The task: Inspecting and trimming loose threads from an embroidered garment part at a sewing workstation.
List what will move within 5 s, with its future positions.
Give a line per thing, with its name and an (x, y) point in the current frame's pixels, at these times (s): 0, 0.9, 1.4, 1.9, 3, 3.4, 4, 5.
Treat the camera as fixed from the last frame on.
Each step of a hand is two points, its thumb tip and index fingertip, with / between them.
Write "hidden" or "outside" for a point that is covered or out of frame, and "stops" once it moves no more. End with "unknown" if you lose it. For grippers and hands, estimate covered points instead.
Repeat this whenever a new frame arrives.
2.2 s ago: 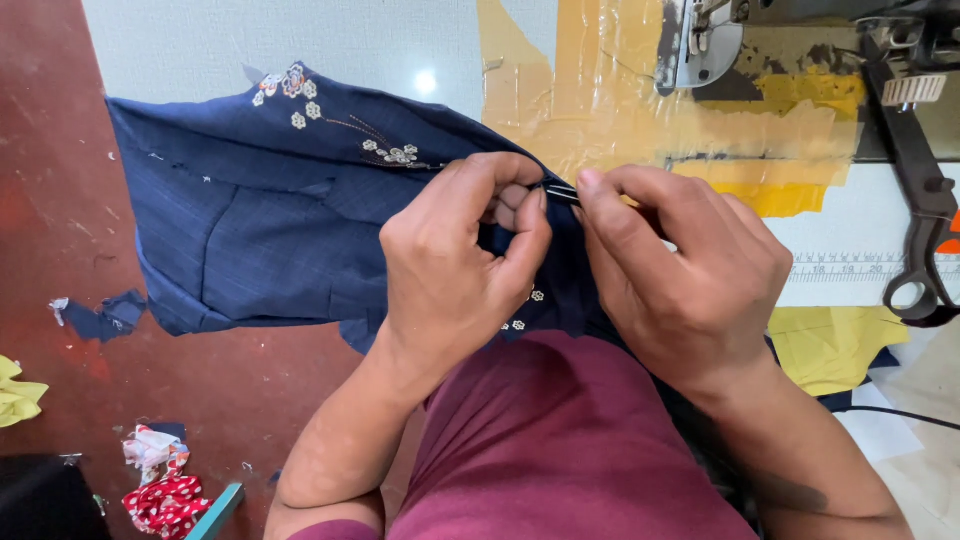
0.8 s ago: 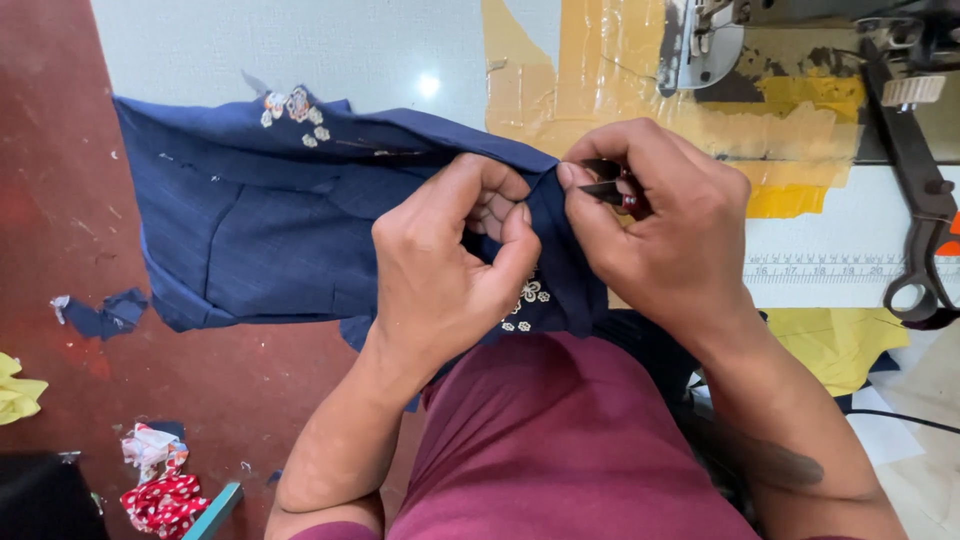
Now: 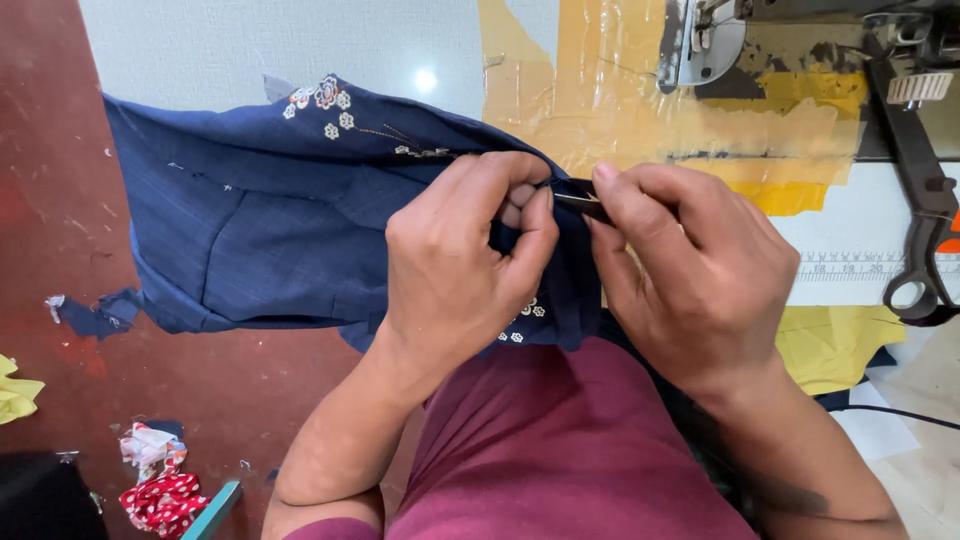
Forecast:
red-handled thread snips: (597, 201) (613, 193) (612, 193) (605, 195) (613, 191) (610, 188) (616, 183) (663, 173)
left hand: (536, 187)/(546, 177) (534, 189)/(543, 178) (534, 189)/(542, 178) (523, 203)/(536, 191) (535, 182)/(542, 175) (537, 184)/(542, 177) (510, 196)/(522, 200) (518, 174)/(520, 151)
right hand: (609, 194)/(600, 169) (607, 173)/(586, 181) (607, 175)/(583, 177) (582, 197)/(573, 182) (610, 175)/(584, 175) (609, 173)/(581, 171) (583, 176)/(582, 164) (611, 176)/(630, 131)

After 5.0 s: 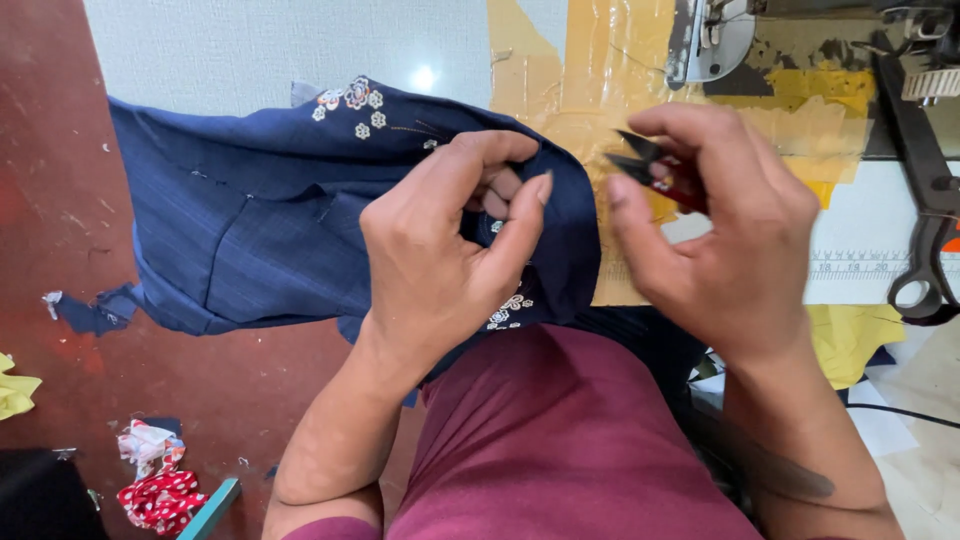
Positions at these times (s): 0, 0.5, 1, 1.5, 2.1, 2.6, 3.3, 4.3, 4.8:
navy embroidered garment piece: (339, 218) (376, 288) (391, 259) (405, 259) (397, 254) (396, 253) (399, 253) (371, 217) (366, 217)
red-handled thread snips: (669, 174) (739, 134) stops
left hand: (526, 174)/(529, 151) (490, 124)/(492, 119) (530, 152)/(537, 138) (550, 162)/(546, 155) (547, 161)/(542, 154) (548, 160)/(540, 151) (549, 157)/(541, 153) (553, 240)/(544, 158) (552, 240)/(538, 156)
right hand: (618, 177)/(638, 132) (624, 219)/(653, 171) (601, 330)/(608, 331) (605, 213)/(606, 195) (573, 179)/(581, 181) (597, 181)/(598, 189) (595, 192)/(596, 198) (651, 227)/(650, 233) (598, 209)/(599, 221)

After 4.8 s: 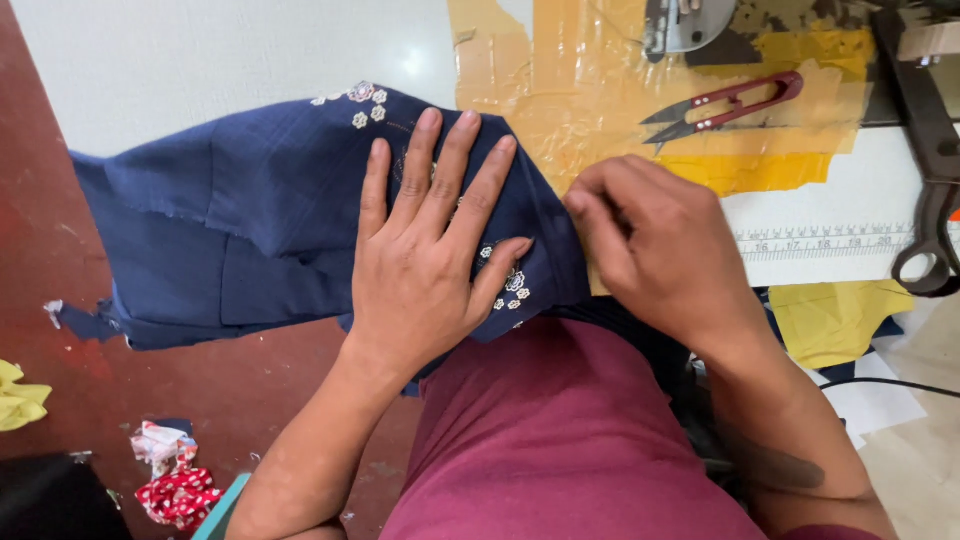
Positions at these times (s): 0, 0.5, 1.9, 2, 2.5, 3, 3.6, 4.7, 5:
right hand: (578, 196)/(580, 209) (590, 186)/(591, 199) (575, 187)/(578, 199) (581, 176)/(581, 188) (564, 176)/(567, 187) (563, 173)/(566, 181) (595, 203)/(601, 215) (592, 235)/(590, 244) (597, 235)/(590, 242)

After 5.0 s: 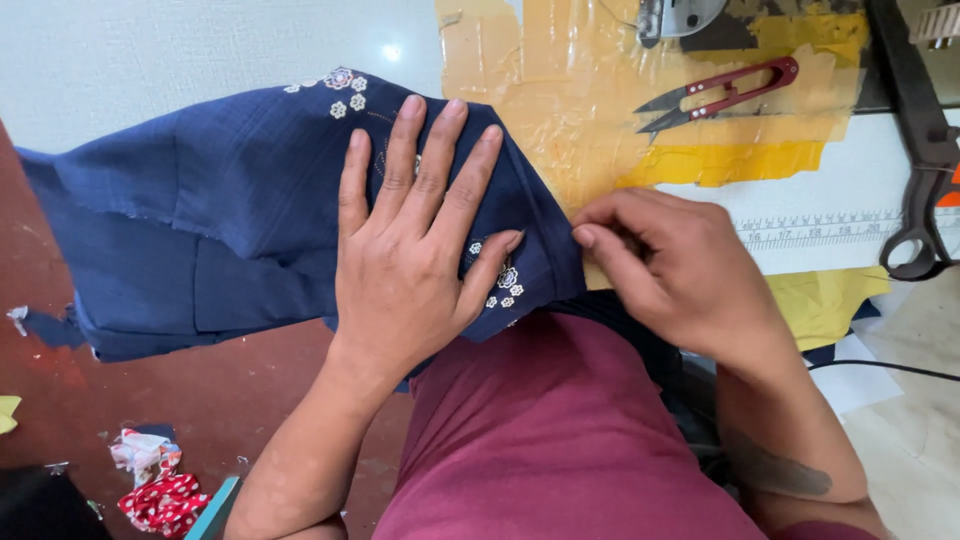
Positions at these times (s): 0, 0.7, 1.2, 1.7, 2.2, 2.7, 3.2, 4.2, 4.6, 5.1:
navy embroidered garment piece: (309, 213) (309, 212) (278, 219) (341, 336) (304, 201) (260, 183) (259, 173) (256, 167) stops
left hand: (520, 221)/(496, 130) (519, 222)/(493, 129) (485, 207)/(492, 109) (364, 231)/(340, 202) outside (493, 235)/(421, 114) (488, 232)/(494, 150) (488, 237)/(442, 184) (493, 244)/(446, 191) (490, 245)/(437, 199)
right hand: (590, 227)/(582, 234) (606, 221)/(593, 232) (566, 243)/(556, 219) (528, 333)/(542, 328) (565, 290)/(587, 251) (558, 245)/(557, 221) (533, 185)/(537, 188) (479, 188)/(492, 180) (531, 160)/(551, 170) (503, 119)/(507, 135)

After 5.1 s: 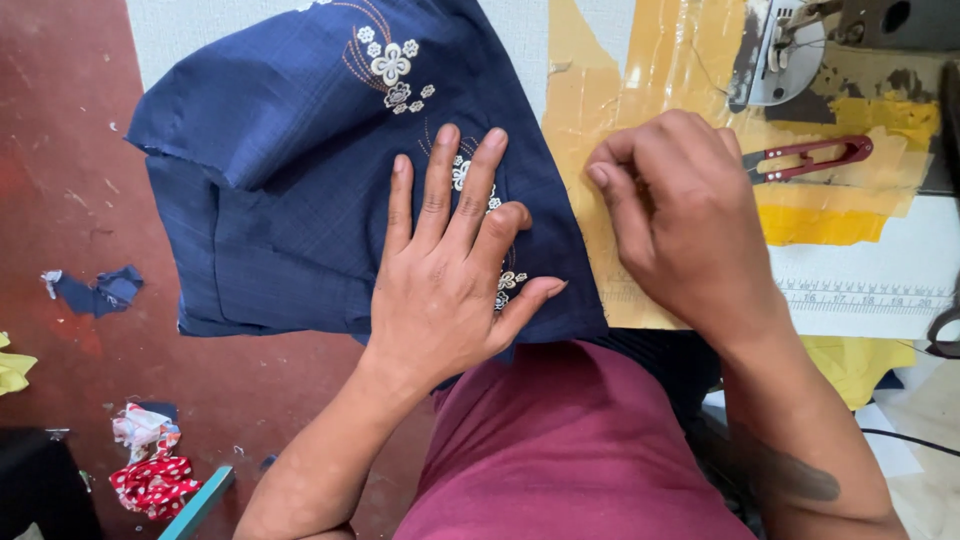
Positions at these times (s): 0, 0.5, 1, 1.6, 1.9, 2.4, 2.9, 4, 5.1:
left hand: (568, 278)/(519, 228) (565, 278)/(539, 198) (563, 280)/(514, 216) (561, 277)/(515, 204) stops
right hand: (596, 166)/(597, 180) (571, 229)/(558, 216) (575, 139)/(585, 152) (563, 95)/(559, 91) (565, 95)/(569, 90) (528, 127)/(549, 114) (589, 136)/(596, 146) (578, 144)/(583, 160) (580, 152)/(580, 161)

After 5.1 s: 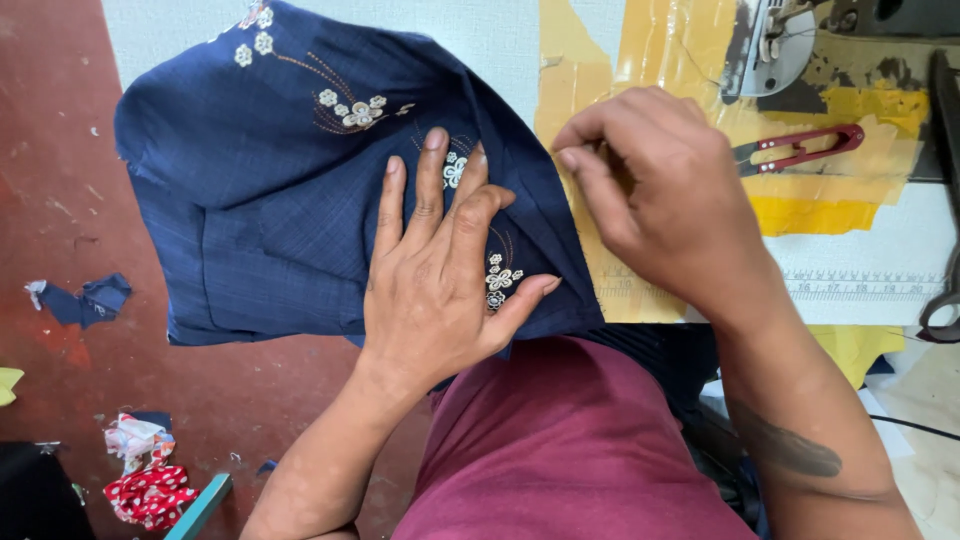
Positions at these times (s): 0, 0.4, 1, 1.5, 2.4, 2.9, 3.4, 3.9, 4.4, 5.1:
left hand: (563, 277)/(506, 198) (562, 277)/(507, 196) (563, 279)/(507, 198) (561, 278)/(509, 199) (562, 279)/(507, 200) (563, 279)/(508, 200) (565, 278)/(509, 200) (565, 279)/(504, 196) (566, 282)/(491, 175) (566, 281)/(499, 192)
right hand: (571, 145)/(572, 155) (583, 155)/(588, 163) (578, 181)/(579, 186) (580, 177)/(579, 187) (571, 186)/(571, 189) (581, 189)/(586, 193) (594, 202)/(599, 208) (607, 200)/(613, 209) (612, 207)/(617, 220) (586, 208)/(594, 216)

